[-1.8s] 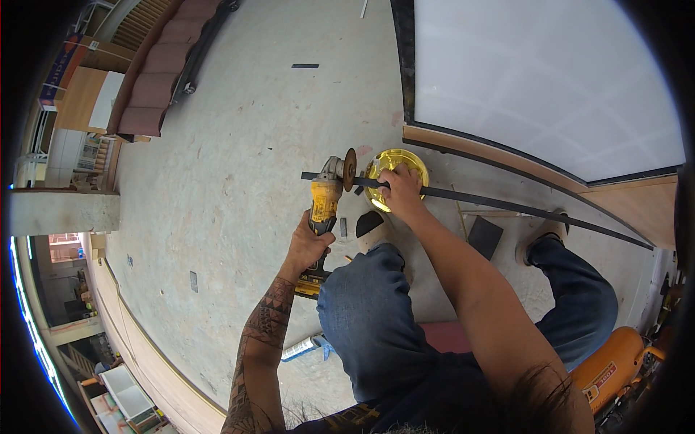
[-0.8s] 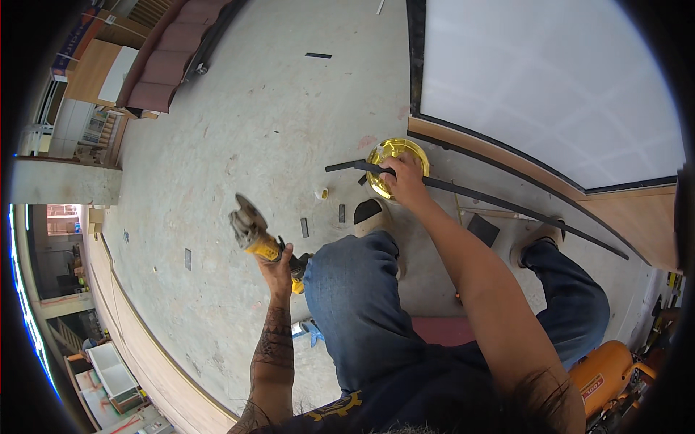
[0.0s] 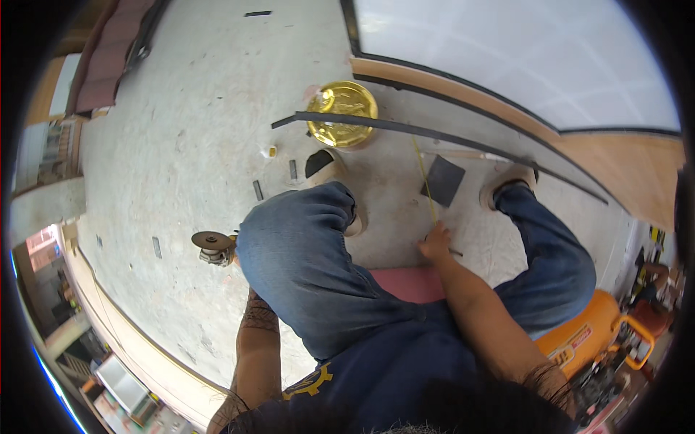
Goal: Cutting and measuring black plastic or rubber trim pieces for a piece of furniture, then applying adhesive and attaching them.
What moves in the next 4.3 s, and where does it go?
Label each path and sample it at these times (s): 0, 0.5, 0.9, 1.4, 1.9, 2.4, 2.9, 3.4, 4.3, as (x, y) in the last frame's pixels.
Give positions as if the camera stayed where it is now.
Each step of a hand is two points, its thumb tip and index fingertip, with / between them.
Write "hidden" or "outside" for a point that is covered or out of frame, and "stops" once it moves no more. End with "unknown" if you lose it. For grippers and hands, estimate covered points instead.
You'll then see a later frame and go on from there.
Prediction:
tape measure with yellow blade: (437, 245) (466, 246) (521, 232) (486, 150) (465, 138) stops
yellow pencil: (303, 205) (303, 205) (302, 207) (286, 197) (243, 142) (282, 107) (340, 115) (346, 118) (347, 119)
left hand: (242, 230)/(231, 235) (319, 230)/(305, 231) (323, 207)/(319, 213) (302, 198)/(296, 200) (263, 150)/(261, 143) (294, 102)/(295, 101) (348, 120)/(347, 117) (353, 124)/(350, 120) (355, 124)/(352, 120)
right hand: (420, 241)/(444, 221) (454, 246)/(462, 228) (518, 237)/(515, 232) (479, 145)/(482, 146) (451, 133)/(452, 131) (448, 134)/(449, 132) stops

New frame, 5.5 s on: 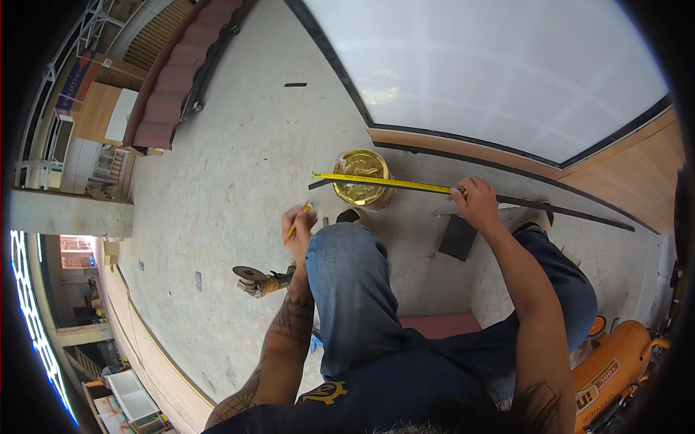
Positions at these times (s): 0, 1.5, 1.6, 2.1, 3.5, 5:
yellow cordless angle grinder: (266, 282) (261, 277) (253, 271) (229, 219) (265, 204) (268, 201)
long black trim strip: (500, 200) (427, 185) (410, 181) (417, 186) hidden (427, 187)
tape measure with yellow blade: (462, 192) (445, 294) stops
yellow pencil: (295, 224) hidden (314, 270) stops
left hand: (304, 214)/(306, 211) (290, 270)/(284, 273) (291, 270)/(283, 269) (294, 233)/(278, 224) (312, 231)/(300, 210) (312, 229)/(300, 209)
right hand: (455, 194)/(461, 189) (386, 186)/(380, 171) (361, 184)/(355, 169) (348, 187)/(343, 177) unknown

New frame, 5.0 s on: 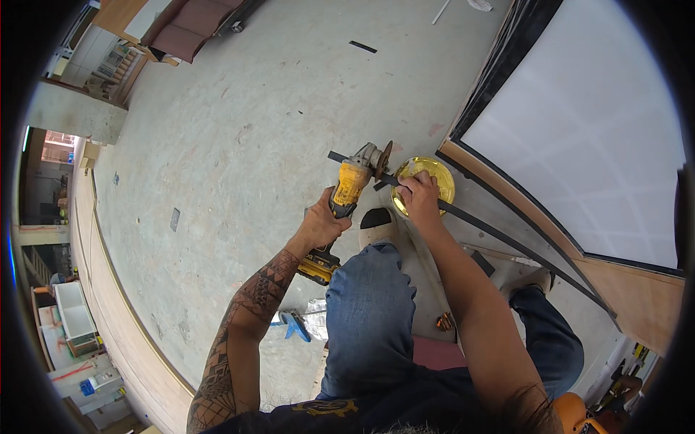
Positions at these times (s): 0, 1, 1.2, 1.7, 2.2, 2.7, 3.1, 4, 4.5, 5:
yellow cordless angle grinder: (346, 195) (349, 195) (349, 194) (350, 200) (272, 243) (266, 274) (273, 276) stops
long black trim strip: (478, 224) (478, 224) (478, 223) (505, 238) (508, 240) (507, 247) (507, 240) (554, 256) (594, 246) (592, 241)
yellow pencil: (328, 263) (328, 263) (328, 263) (328, 263) (328, 263) (328, 263) (328, 263) (337, 258) (354, 193) (496, 126)
left hand: (346, 221)/(335, 191) (348, 221)/(336, 193) (348, 222)/(336, 194) (350, 227)/(337, 203) (297, 238)/(278, 231) (288, 258)/(277, 258) (291, 259)/(284, 257) (342, 250)/(332, 254) (366, 184)/(370, 190) (500, 126)/(486, 140)
right hand: (399, 190)/(399, 179) (399, 191)/(399, 180) (399, 191)/(399, 181) (399, 191)/(399, 180) (402, 190)/(404, 179) (483, 223)/(493, 218) (522, 256)/(513, 257) (574, 276)/(574, 270) (612, 266)/(611, 260) (588, 232)/(589, 228)

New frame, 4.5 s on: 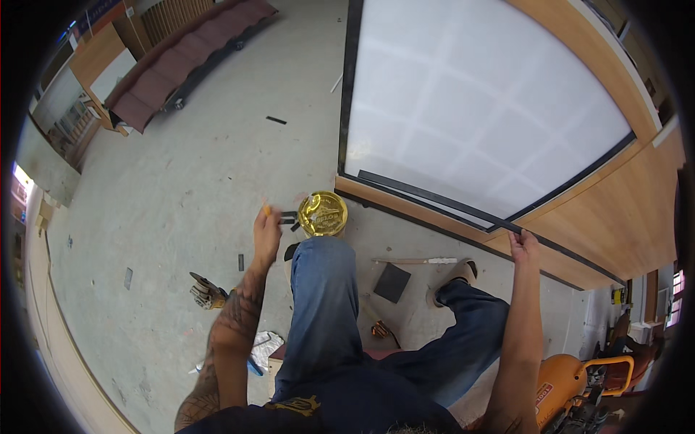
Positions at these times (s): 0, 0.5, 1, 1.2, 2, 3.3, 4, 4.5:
long black trim strip: (494, 220) (484, 213) (478, 208) (479, 208) (480, 206) (507, 217) stops
yellow pencil: (266, 210) (360, 150) (357, 156) (361, 155) (356, 154) (509, 208) stops
left hand: (278, 213)/(282, 218) (366, 151)/(359, 164) (365, 154)/(364, 163) (371, 155)/(368, 163) (366, 152)/(362, 164) (506, 208)/(502, 206) stops
right hand: (523, 229)/(520, 225) (483, 211)/(485, 209) (495, 216)/(495, 217) (497, 217)/(497, 218) (492, 212)/(493, 216) (488, 200)/(487, 209) stops

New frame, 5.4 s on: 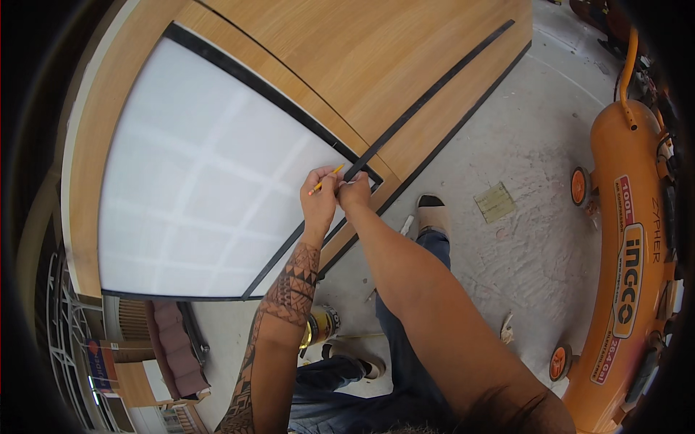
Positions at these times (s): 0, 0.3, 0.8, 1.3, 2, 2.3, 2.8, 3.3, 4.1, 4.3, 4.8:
yellow cordless angle grinder: (286, 429) (286, 429) (286, 429) (286, 429) (286, 429) (286, 429) (283, 418) (242, 385) (250, 377) stops
long black trim strip: (367, 156) (360, 188) (285, 315) (296, 336) (306, 328) (301, 330) (305, 327) stops
yellow pencil: (326, 179) (276, 254) (231, 363) (236, 384) (329, 398) stops
left hand: (331, 178)/(336, 175) (295, 241)/(285, 229) (241, 341)/(248, 348) (259, 367)/(255, 368) (370, 382)/(379, 383) (369, 403)/(371, 415) (332, 408)/(327, 410) (300, 375)/(297, 375) (305, 373)/(302, 372) stops
right hand: (340, 181)/(350, 177) (352, 187)/(354, 184) (337, 276)/(334, 262) (332, 306)/(322, 303) (319, 317)/(307, 314) (307, 330)/(296, 325) (308, 329)/(299, 328) stops

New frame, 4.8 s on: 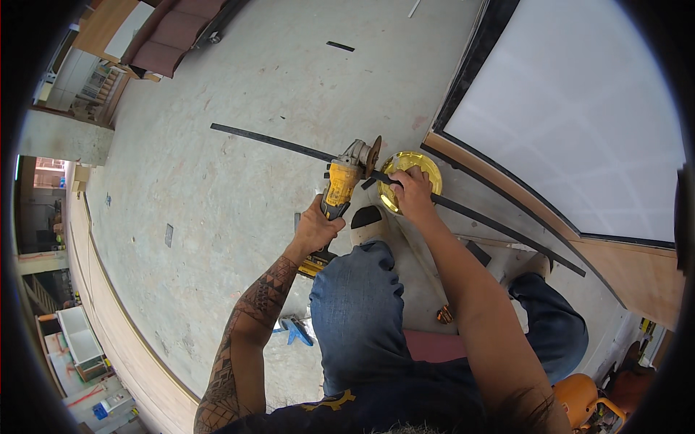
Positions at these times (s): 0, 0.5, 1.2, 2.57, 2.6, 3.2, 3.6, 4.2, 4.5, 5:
yellow cordless angle grinder: (338, 192) (339, 191) (338, 193) (340, 193) (340, 193) (294, 215) (247, 271) (254, 273) stops
long black trim strip: (402, 183) (401, 185) (402, 184) (484, 221) (484, 221) (485, 218) (528, 248) (551, 260) stops
dark square sandpaper sheet: (478, 253) (478, 253) (478, 253) (478, 253) (478, 253) (478, 253) (478, 253) (478, 253) (470, 266) (469, 264)
left hand: (341, 219)/(328, 206) (341, 219)/(328, 206) (338, 222)/(328, 209) (340, 222)/(329, 209) (340, 222)/(329, 209) (320, 235)/(303, 225) (266, 260)/(249, 260) (270, 261)/(259, 259) (283, 262)/(274, 267) (355, 212)/(349, 207)
right hand: (393, 188)/(391, 178) (393, 188)/(391, 178) (392, 188)/(390, 179) (392, 189)/(390, 178) (392, 189)/(390, 178) (397, 187)/(394, 176) (488, 234)/(487, 222) (494, 262)/(498, 249) (484, 277)/(487, 264) (481, 264)/(490, 251)

